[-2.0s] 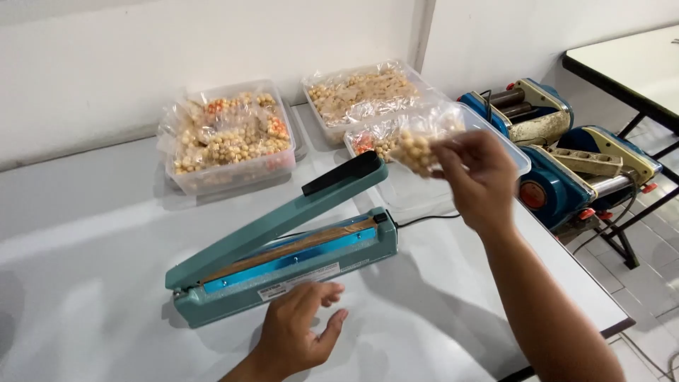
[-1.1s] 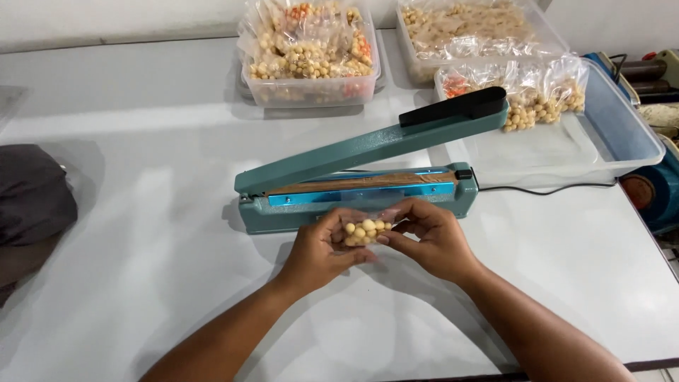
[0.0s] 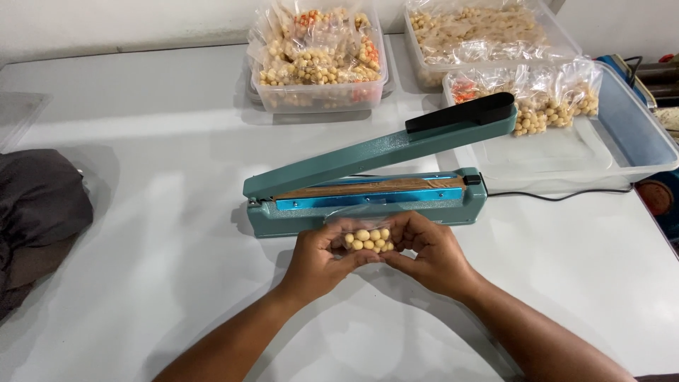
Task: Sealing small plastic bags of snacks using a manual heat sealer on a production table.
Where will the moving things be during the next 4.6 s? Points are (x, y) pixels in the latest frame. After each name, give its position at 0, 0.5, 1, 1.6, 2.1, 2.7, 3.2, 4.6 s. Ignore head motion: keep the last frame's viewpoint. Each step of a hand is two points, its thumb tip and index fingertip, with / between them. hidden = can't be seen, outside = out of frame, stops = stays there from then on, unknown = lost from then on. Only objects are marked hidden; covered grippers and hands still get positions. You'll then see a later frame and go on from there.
left hand: (378, 255)/(372, 224) (364, 234)/(367, 226) (363, 236)/(368, 230) (362, 238)/(365, 234) (362, 236)/(367, 237) (370, 249)/(368, 241) (361, 233)/(365, 234) (351, 229)/(357, 232)
right hand: (379, 256)/(390, 238) (375, 259)/(383, 226) (391, 239)/(396, 235) (392, 242)/(399, 237) (386, 235)/(408, 249) (392, 239)/(395, 240) (389, 252)/(390, 223) (396, 230)/(384, 229)

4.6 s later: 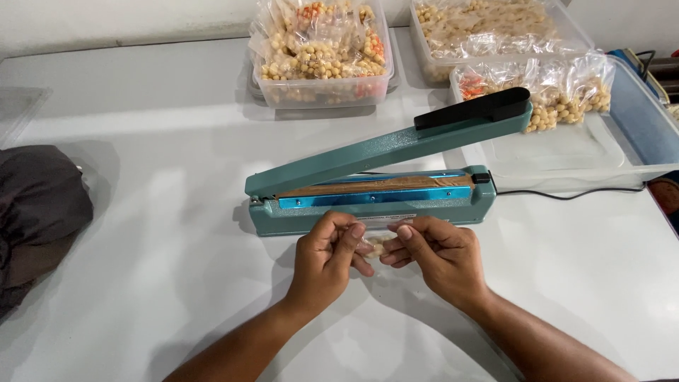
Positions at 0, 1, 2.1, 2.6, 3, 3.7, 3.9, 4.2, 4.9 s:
small clear bag of round snacks: (376, 242) (389, 248) (382, 247) (382, 250) (381, 240) (374, 231) (377, 229) (375, 231) (382, 233)
left hand: (356, 229)/(362, 231) (382, 248)/(379, 238) (378, 248)/(374, 239) (375, 249)/(375, 245) (366, 238)/(372, 242) (355, 224)/(361, 240) (356, 224)/(358, 243) (358, 223)/(357, 247) (381, 269)/(371, 231)
right hand: (403, 230)/(391, 228) (408, 225)/(398, 217) (391, 247)/(396, 245) (397, 248)/(399, 247) (399, 234)/(396, 241) (392, 243)/(388, 231) (396, 234)/(392, 240) (397, 228)/(394, 238) (403, 223)/(400, 235)

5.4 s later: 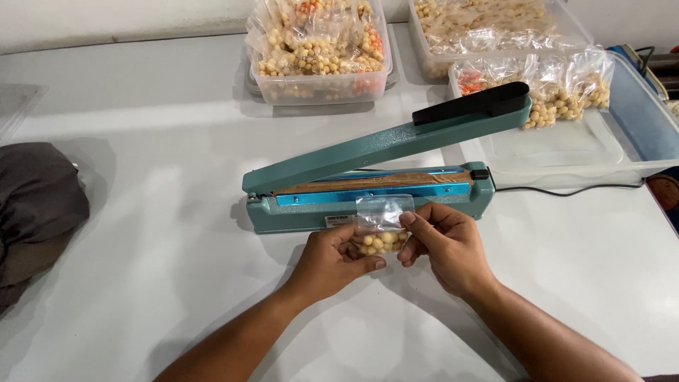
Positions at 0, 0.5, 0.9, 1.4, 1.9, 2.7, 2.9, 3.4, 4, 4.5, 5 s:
small clear bag of round snacks: (382, 230) (368, 216) (360, 206) (355, 204) (352, 204) (348, 201) (344, 199) stops
teal heat sealer with black-handled lever: (385, 143) (385, 143) (385, 143) (385, 143) (385, 143) (385, 143) (385, 143) (384, 144) (378, 159) (376, 167) (376, 170)
left hand: (383, 262)/(375, 238) (376, 244)/(366, 231) (361, 221)/(357, 225) (361, 220)/(359, 230) (357, 214)/(356, 229) (348, 213)/(352, 222) stops
right hand: (408, 216)/(405, 230) (387, 232)/(388, 226) (375, 229)/(374, 223) (373, 219)/(371, 216) (371, 219)/(369, 217) (443, 207)/(445, 196) (468, 171)/(468, 158) (419, 159)/(443, 67) (402, 177)/(442, 110) (408, 189)/(440, 127) (407, 193)/(440, 135)

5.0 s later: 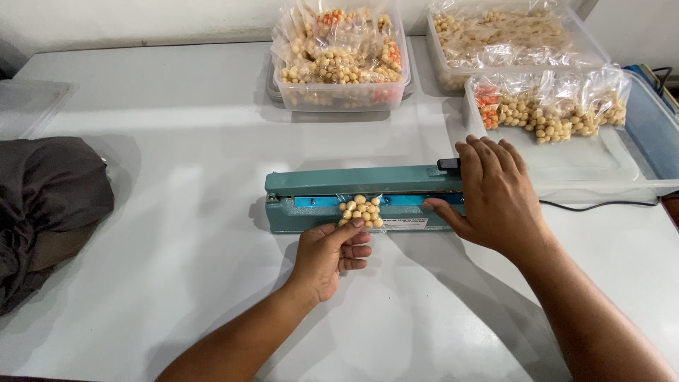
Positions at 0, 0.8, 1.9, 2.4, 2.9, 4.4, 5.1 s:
left hand: (361, 219)/(366, 226) (375, 236)/(352, 174) (384, 245)/(355, 175) (386, 244)/(354, 173) (390, 247)/(355, 174) (390, 249)/(355, 173) (376, 241)/(352, 174)
right hand: (425, 202)/(460, 147) (420, 213)/(459, 151) (417, 213)/(459, 151) (418, 212)/(460, 148) (417, 216)/(462, 148) (418, 218)/(462, 149) (423, 216)/(464, 148)

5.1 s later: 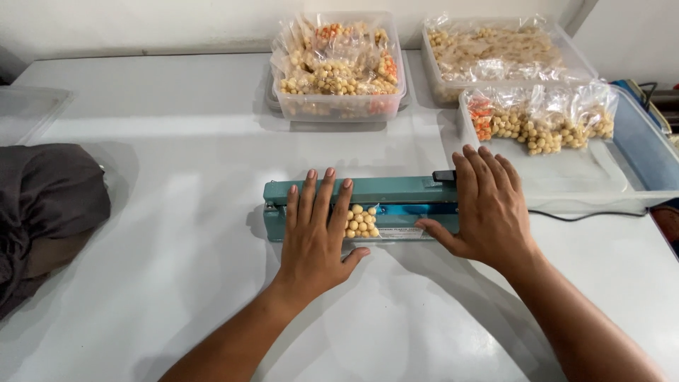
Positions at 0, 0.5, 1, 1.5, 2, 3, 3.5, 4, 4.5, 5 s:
small clear bag of round snacks: (362, 221) (362, 221) (362, 221) (356, 215) (357, 208) (369, 226) (382, 229) (381, 233) (384, 241) (385, 242)
teal heat sealer with black-handled lever: (390, 189) (395, 176) (401, 164) stops
left hand: (372, 248)/(349, 182) (373, 244)/(340, 179) (373, 246)/(335, 176) (355, 235)/(326, 267) (345, 210)/(358, 242) (359, 232)/(358, 229) (378, 250)/(372, 232) (377, 247)/(373, 239) stops
right hand: (417, 223)/(457, 158) (415, 196)/(459, 128) (407, 181)/(439, 133) (372, 234)/(373, 236) (365, 205)/(360, 225) (380, 253)/(374, 260) (388, 251)/(393, 238) (388, 250)/(387, 236) (388, 252)/(392, 242) (388, 253)/(392, 244)

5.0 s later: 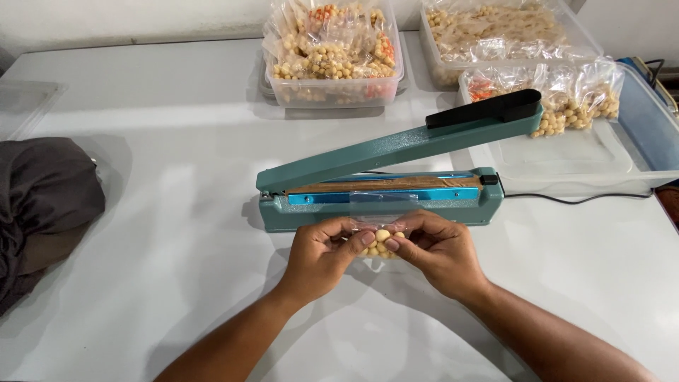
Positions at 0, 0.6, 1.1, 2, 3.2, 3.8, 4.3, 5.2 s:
small clear bag of round snacks: (382, 230) (381, 229) (370, 225) (354, 218) hidden hidden hidden hidden
small clear bag of round snacks: (552, 118) (552, 118) (552, 118) (552, 118) (552, 118) (560, 94) (564, 94) (429, 223)
left hand: (372, 233)/(374, 232) (372, 236)/(372, 229) (371, 245)/(370, 253) (334, 184)/(338, 186) (307, 81)/(291, 79) (413, 279)/(413, 260) (411, 279)/(413, 259) (427, 277)/(414, 213)
right hand: (386, 242)/(389, 232) (388, 237)/(386, 229) (386, 243)/(390, 211) (391, 270)/(387, 245) (464, 254)/(466, 248) (524, 119)/(554, 104) (545, 118)/(552, 109) (458, 227)/(460, 222)

